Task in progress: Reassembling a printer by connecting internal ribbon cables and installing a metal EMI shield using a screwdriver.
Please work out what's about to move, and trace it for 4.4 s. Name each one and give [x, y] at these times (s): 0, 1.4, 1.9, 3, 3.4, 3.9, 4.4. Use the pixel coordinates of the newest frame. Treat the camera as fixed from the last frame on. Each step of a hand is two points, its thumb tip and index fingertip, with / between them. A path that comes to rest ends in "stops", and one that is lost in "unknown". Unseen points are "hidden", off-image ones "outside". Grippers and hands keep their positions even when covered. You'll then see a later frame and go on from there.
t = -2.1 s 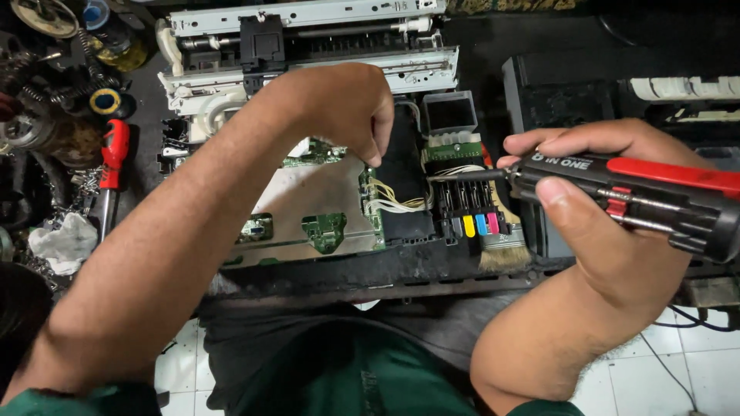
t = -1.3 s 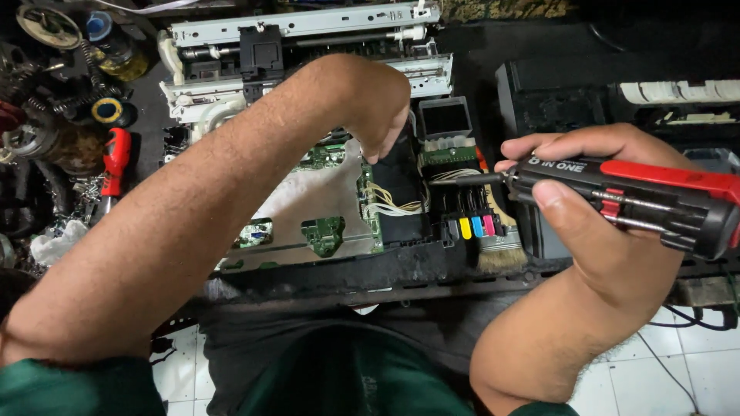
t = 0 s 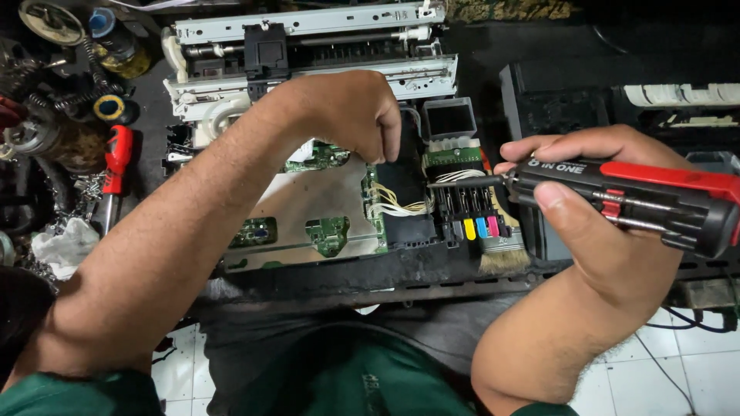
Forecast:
red and black multi-bit screwdriver: [624, 199] [604, 187] [498, 151] [457, 125] [456, 126] [447, 123] [443, 128]
left hand: [371, 155]/[392, 165] [346, 128]/[387, 153] [349, 145]/[376, 153] [347, 147]/[376, 167] stops
right hand: [537, 180]/[543, 154] [524, 171]/[530, 146] [427, 140]/[436, 123] [387, 129]/[388, 115] [386, 128]/[387, 114] [378, 128]/[379, 114] [373, 133]/[375, 115]

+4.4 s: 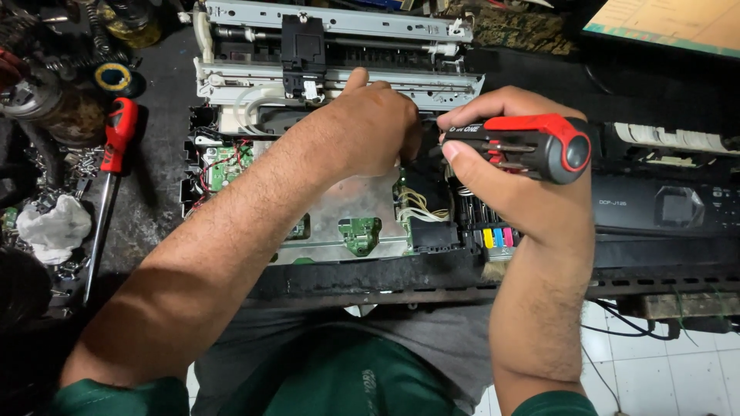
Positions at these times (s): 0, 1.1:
red and black multi-bit screwdriver: [517, 147] [482, 65]
left hand: [382, 153]/[407, 168] [416, 141]/[435, 89]
right hand: [446, 143]/[449, 127] [410, 99]/[441, 93]

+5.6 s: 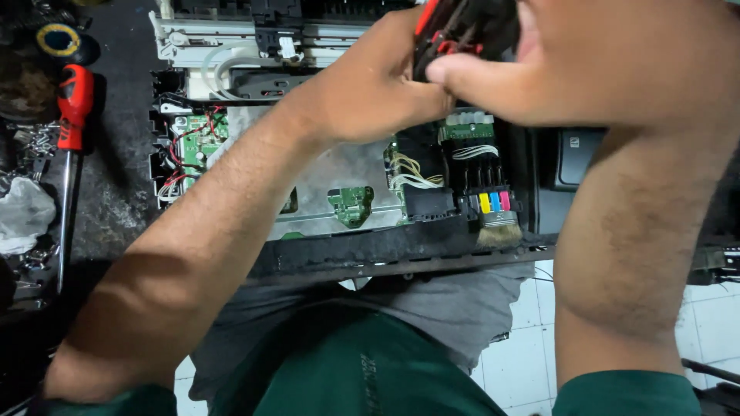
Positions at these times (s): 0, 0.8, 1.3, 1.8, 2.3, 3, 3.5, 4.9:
red and black multi-bit screwdriver: [460, 29] [461, 24] [606, 63] [690, 240] [671, 163] [535, 24] [653, 17] [290, 152]
left hand: [444, 99]/[440, 76] [445, 96]/[445, 75] [540, 142]/[527, 80] [547, 256]/[519, 235] [412, 250]/[411, 198] [187, 221]/[191, 215] [343, 201]/[304, 141] [209, 234]/[191, 228]
right hand: [447, 60]/[519, 51] [451, 59]/[499, 55] [544, 98]/outside outside/[701, 217] [694, 154]/[671, 140] outside outside [267, 130]/[286, 106]

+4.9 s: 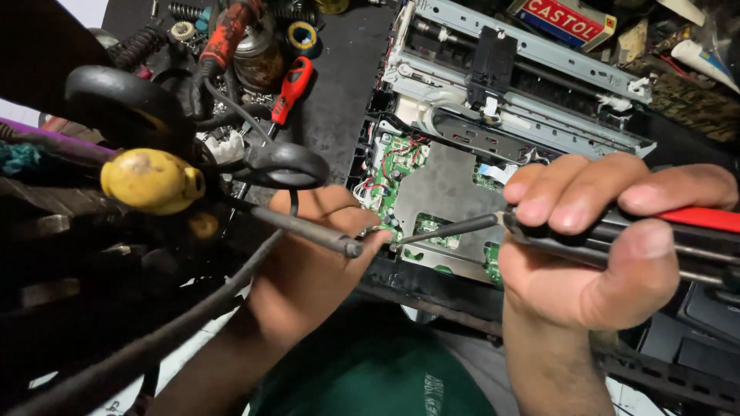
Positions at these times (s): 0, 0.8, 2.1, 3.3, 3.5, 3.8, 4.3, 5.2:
red and black multi-bit screwdriver: [647, 243] [632, 261] [549, 207] [557, 220] [541, 214] [512, 195] [492, 189] [455, 212]
left hand: [382, 235]/[373, 225] [413, 242]/[387, 234] [400, 234]/[389, 230] [390, 244]/[389, 219] [404, 225]/[401, 227] [382, 223]/[396, 223] [395, 223]/[399, 222] [416, 231]/[420, 187]
right hand: [656, 225]/[642, 201] [597, 243]/[603, 217] [470, 205]/[480, 185] [473, 213]/[480, 194] [453, 209]/[468, 187] [430, 196]/[448, 173] [412, 187]/[425, 170] [367, 238]/[391, 178]

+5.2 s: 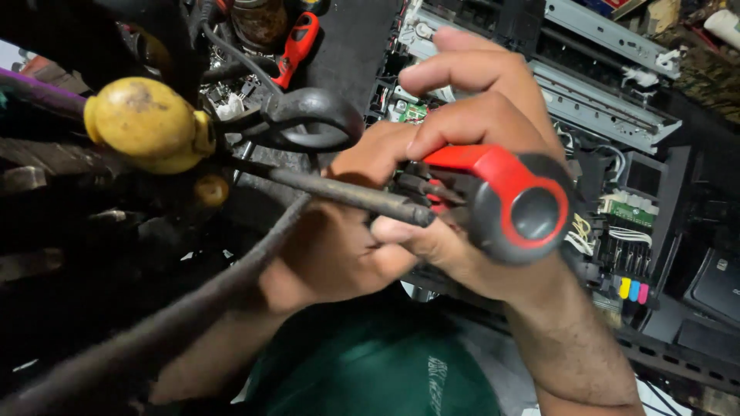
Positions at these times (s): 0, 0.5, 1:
red and black multi-bit screwdriver: [486, 194] [490, 215] [477, 175]
left hand: [437, 214]/[440, 165] [441, 234]/[464, 199] [454, 212]/[455, 192]

